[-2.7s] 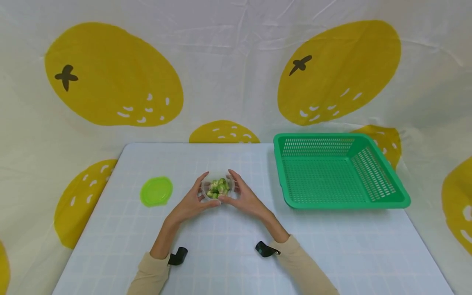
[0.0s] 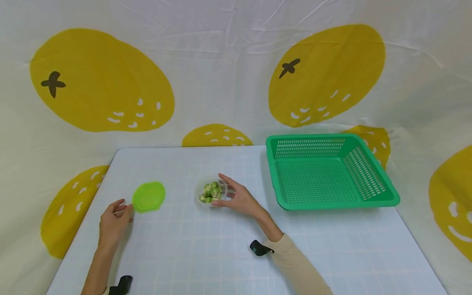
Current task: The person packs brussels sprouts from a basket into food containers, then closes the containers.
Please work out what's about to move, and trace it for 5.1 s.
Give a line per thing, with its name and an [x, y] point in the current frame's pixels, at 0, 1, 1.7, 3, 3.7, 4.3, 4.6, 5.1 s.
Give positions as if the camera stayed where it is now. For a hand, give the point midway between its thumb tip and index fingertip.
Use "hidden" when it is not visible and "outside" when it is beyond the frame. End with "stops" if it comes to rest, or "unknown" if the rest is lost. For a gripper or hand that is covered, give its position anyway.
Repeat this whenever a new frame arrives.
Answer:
translucent green plastic lid: [148, 197] [149, 198] [154, 197] [174, 188] [194, 186] [204, 187] [206, 187] [208, 187]
left hand: [123, 204] [128, 206] [136, 206] [156, 195] [177, 191] [187, 192] [190, 192] [194, 192]
right hand: [214, 190] [214, 190] [215, 190] [215, 183] [212, 182] [217, 182] [219, 182] [222, 182]

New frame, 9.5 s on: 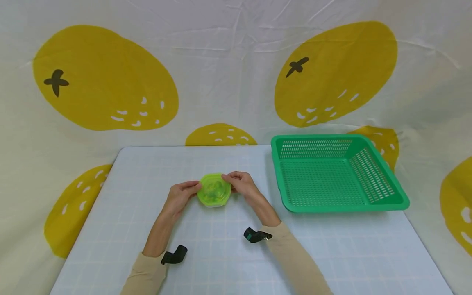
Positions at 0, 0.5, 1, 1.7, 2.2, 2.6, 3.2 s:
left hand: [198, 185] [199, 185] [202, 179] [199, 183] [198, 193] stops
right hand: [222, 179] [222, 180] [222, 181] [224, 182] [227, 195] stops

